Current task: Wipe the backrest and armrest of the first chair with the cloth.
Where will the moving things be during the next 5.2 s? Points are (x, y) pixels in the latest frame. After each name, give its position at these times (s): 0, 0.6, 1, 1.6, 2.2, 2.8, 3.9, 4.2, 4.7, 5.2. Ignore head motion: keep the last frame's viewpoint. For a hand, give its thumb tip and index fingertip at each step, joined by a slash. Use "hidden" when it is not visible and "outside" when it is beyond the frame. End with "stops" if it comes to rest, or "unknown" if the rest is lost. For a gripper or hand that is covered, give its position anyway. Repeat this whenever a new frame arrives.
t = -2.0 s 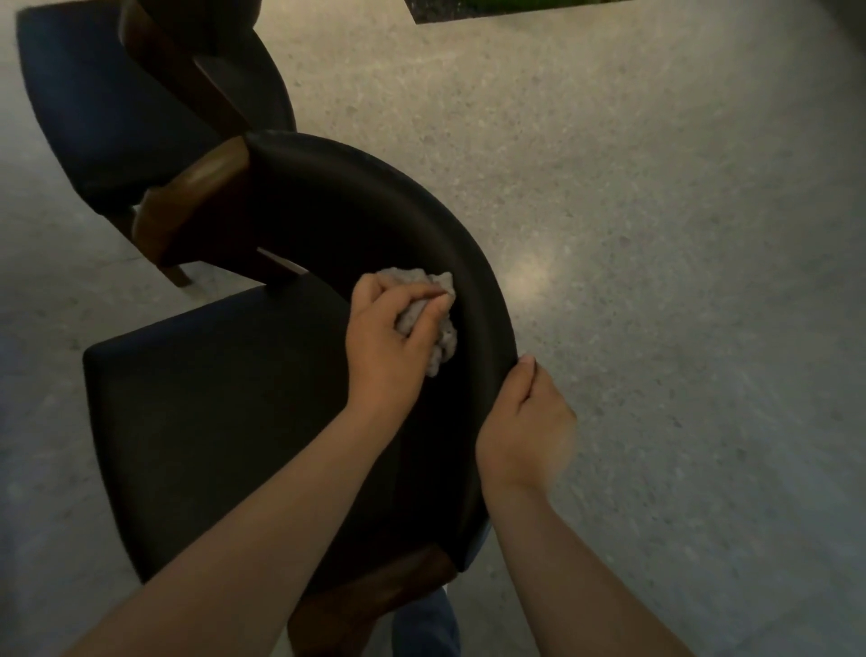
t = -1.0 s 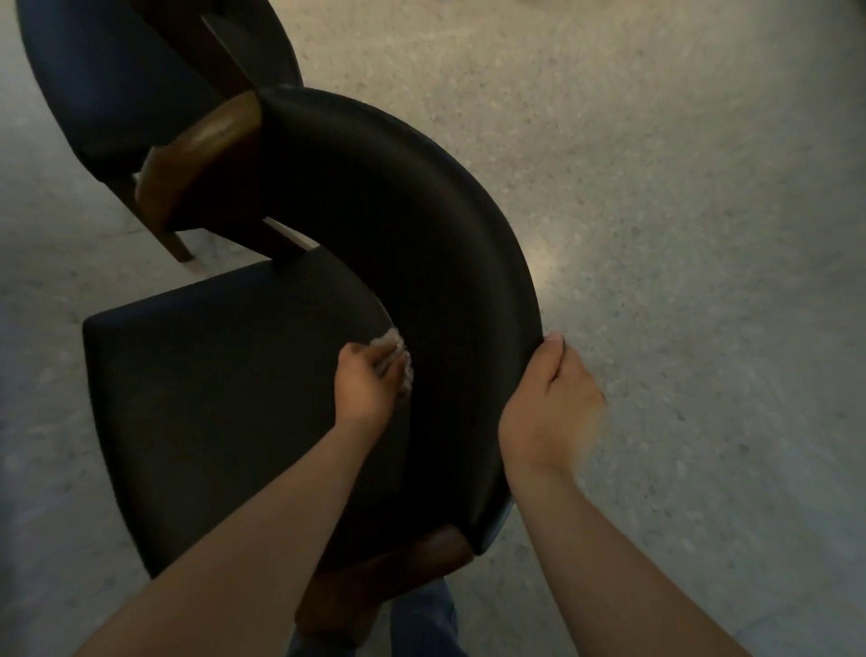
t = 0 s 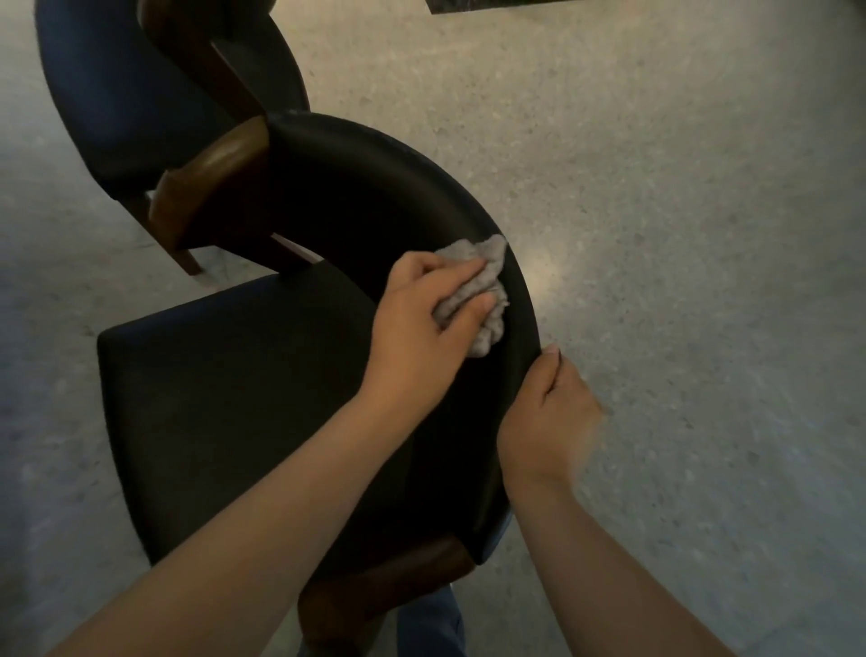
crumpled grey cloth: (476, 287) (490, 275) (498, 247) (433, 281) (429, 277) (409, 330) (386, 351) (396, 309) (418, 236) (460, 200)
left hand: (485, 299)/(481, 255) (506, 276)/(498, 253) (518, 262)/(506, 231) (441, 275)/(429, 259) (435, 284)/(428, 266) (406, 326)/(398, 306) (386, 342)/(384, 342) (397, 303)/(398, 294) (413, 226)/(412, 214) (497, 214)/(473, 174)
right hand: (557, 352)/(528, 385) (558, 352)/(524, 382) (556, 353)/(525, 389) (554, 353)/(524, 386) (555, 353)/(524, 384) (555, 353)/(523, 391) (558, 351)/(519, 383) (552, 273)/(522, 294) (531, 278)/(513, 326) (532, 281)/(512, 318)

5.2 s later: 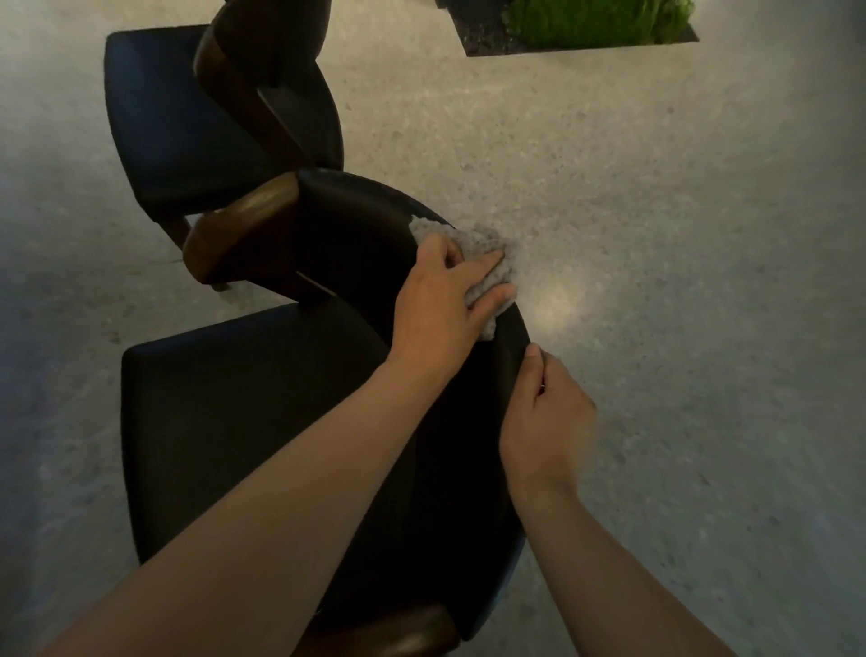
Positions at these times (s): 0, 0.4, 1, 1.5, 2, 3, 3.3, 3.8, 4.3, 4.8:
crumpled grey cloth: (474, 267) (428, 313) (432, 309) (406, 340) (395, 353) (489, 271) (433, 273) (459, 264) (400, 304) (392, 320)
left hand: (508, 283)/(488, 242) (444, 316)/(431, 300) (446, 320)/(439, 300) (424, 348)/(408, 324) (401, 356)/(395, 348) (518, 286)/(498, 254) (445, 282)/(434, 281) (479, 269)/(462, 274) (408, 306)/(408, 307) (396, 322)/(396, 322)

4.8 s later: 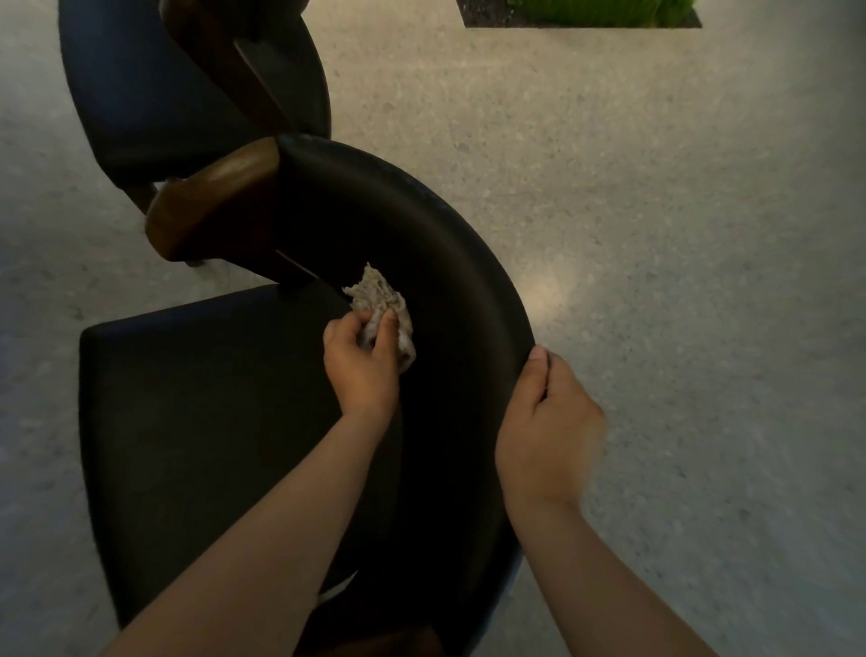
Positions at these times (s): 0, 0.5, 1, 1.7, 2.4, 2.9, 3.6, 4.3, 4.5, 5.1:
crumpled grey cloth: (382, 310) (378, 316) (365, 354) (410, 251) (404, 244) (418, 241) (387, 309) (410, 236) (442, 207) (375, 275)
left hand: (386, 313)/(387, 313) (387, 314)/(385, 321) (366, 349)/(355, 339) (424, 249)/(411, 239) (411, 239)/(404, 244) (425, 236)/(421, 243) (388, 303)/(388, 301) (414, 230)/(400, 223) (461, 206)/(437, 197) (379, 265)/(370, 260)
right hand: (546, 357)/(515, 384) (544, 354)/(513, 382) (543, 356)/(513, 395) (518, 281)/(507, 324) stops

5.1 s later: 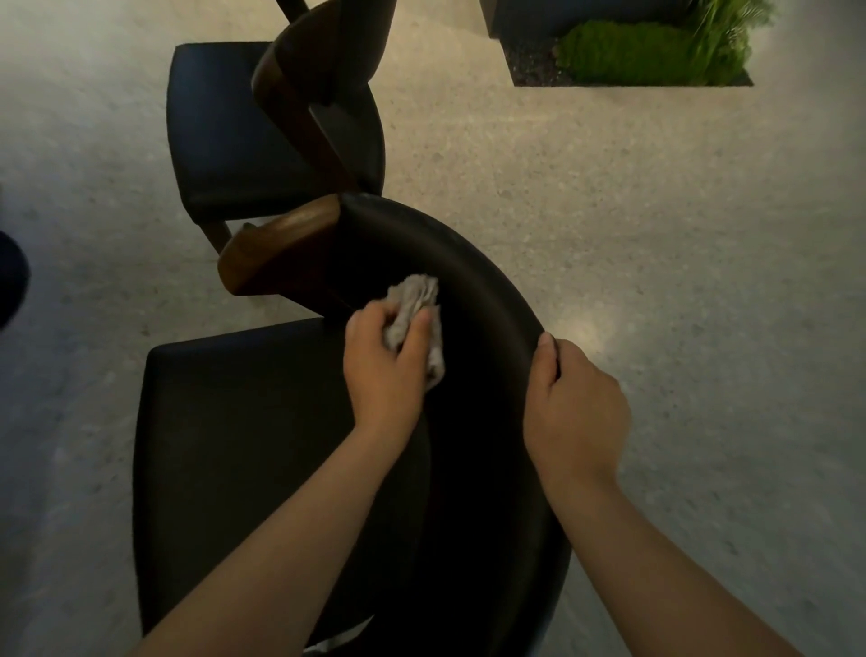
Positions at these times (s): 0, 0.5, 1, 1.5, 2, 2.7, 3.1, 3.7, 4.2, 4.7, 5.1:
crumpled grey cloth: (417, 322) (468, 246) (399, 327) (450, 272) (403, 362) (400, 341) (474, 260) (387, 355) (434, 278) (401, 356) (381, 328)
left hand: (422, 313)/(413, 308) (483, 232)/(462, 226) (403, 315)/(396, 317) (458, 260)/(452, 260) (400, 351)/(395, 348) (399, 340)/(401, 325) (491, 282)/(482, 250) (384, 349)/(388, 338) (444, 292)/(430, 271) (403, 355)/(402, 347) (375, 323)/(382, 318)
right hand: (550, 340)/(538, 381) (552, 339)/(540, 378) (551, 339)/(538, 378) (552, 338)/(543, 379) (552, 338)/(541, 384) (551, 338)/(541, 384) (552, 338)/(540, 379) (553, 339)/(541, 381) (550, 342)/(538, 378) (548, 342)/(532, 382) (525, 280)/(508, 306)

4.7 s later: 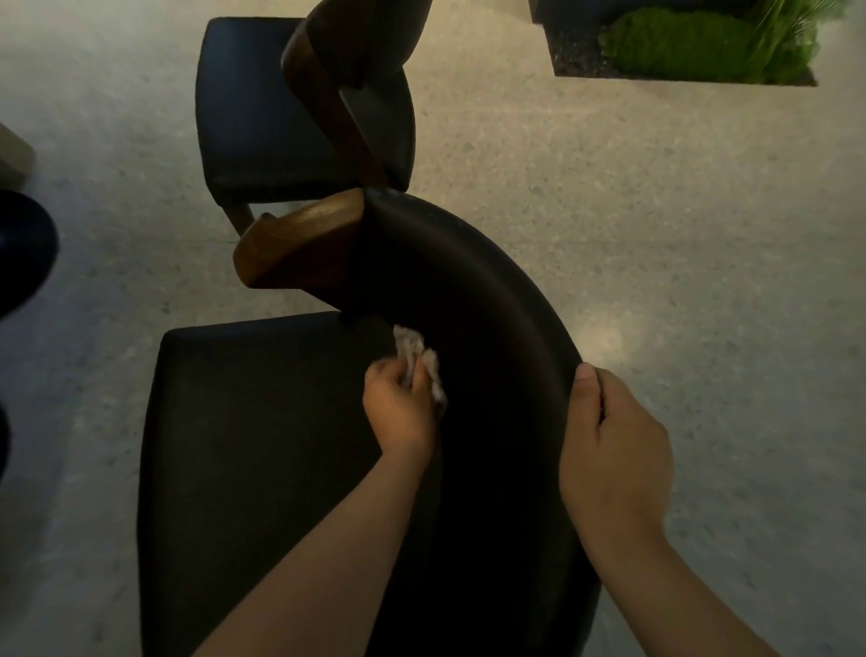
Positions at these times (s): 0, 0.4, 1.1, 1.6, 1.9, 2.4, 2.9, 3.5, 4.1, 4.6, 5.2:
crumpled grey cloth: (418, 364) (400, 336) (455, 227) (407, 343) (430, 319) (403, 379) (405, 354) (459, 225) (388, 329) (402, 266) (393, 320)
left hand: (421, 364)/(420, 355) (394, 331)/(401, 325) (471, 242)/(450, 215) (402, 334)/(394, 323) (435, 313)/(439, 304) (389, 367)/(395, 364) (404, 343)/(405, 338) (483, 225)/(467, 192) (382, 326)/(376, 315) (434, 284)/(400, 253) (401, 339)/(389, 312)
right hand: (586, 373)/(564, 414) (565, 301)/(542, 326) (547, 303)/(534, 332) (550, 304)/(538, 336) stops

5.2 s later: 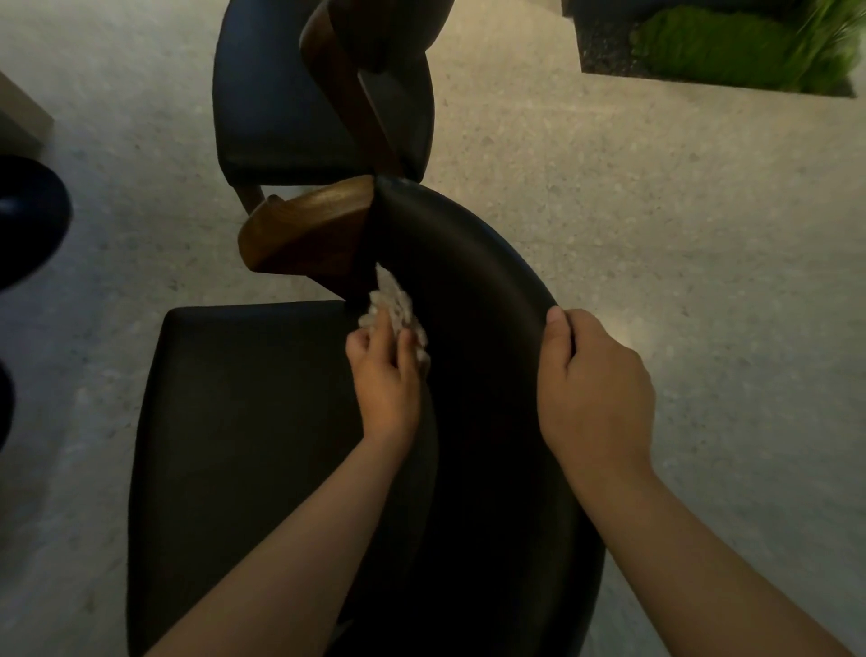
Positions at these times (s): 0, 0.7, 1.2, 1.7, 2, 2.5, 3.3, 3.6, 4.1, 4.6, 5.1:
crumpled grey cloth: (395, 314) (458, 204) (392, 269) (396, 184) (390, 198) (400, 179) (406, 190) (393, 263) (387, 299) (383, 286) (391, 353)
left hand: (402, 334)/(392, 306) (459, 230)/(444, 173) (396, 275)/(390, 260) (408, 181)/(379, 144) (397, 206)/(390, 183) (406, 184)/(396, 156) (422, 214)/(406, 177) (404, 268)/(393, 255) (388, 302)/(382, 300) (381, 284)/(377, 274) (386, 353)/(384, 343)

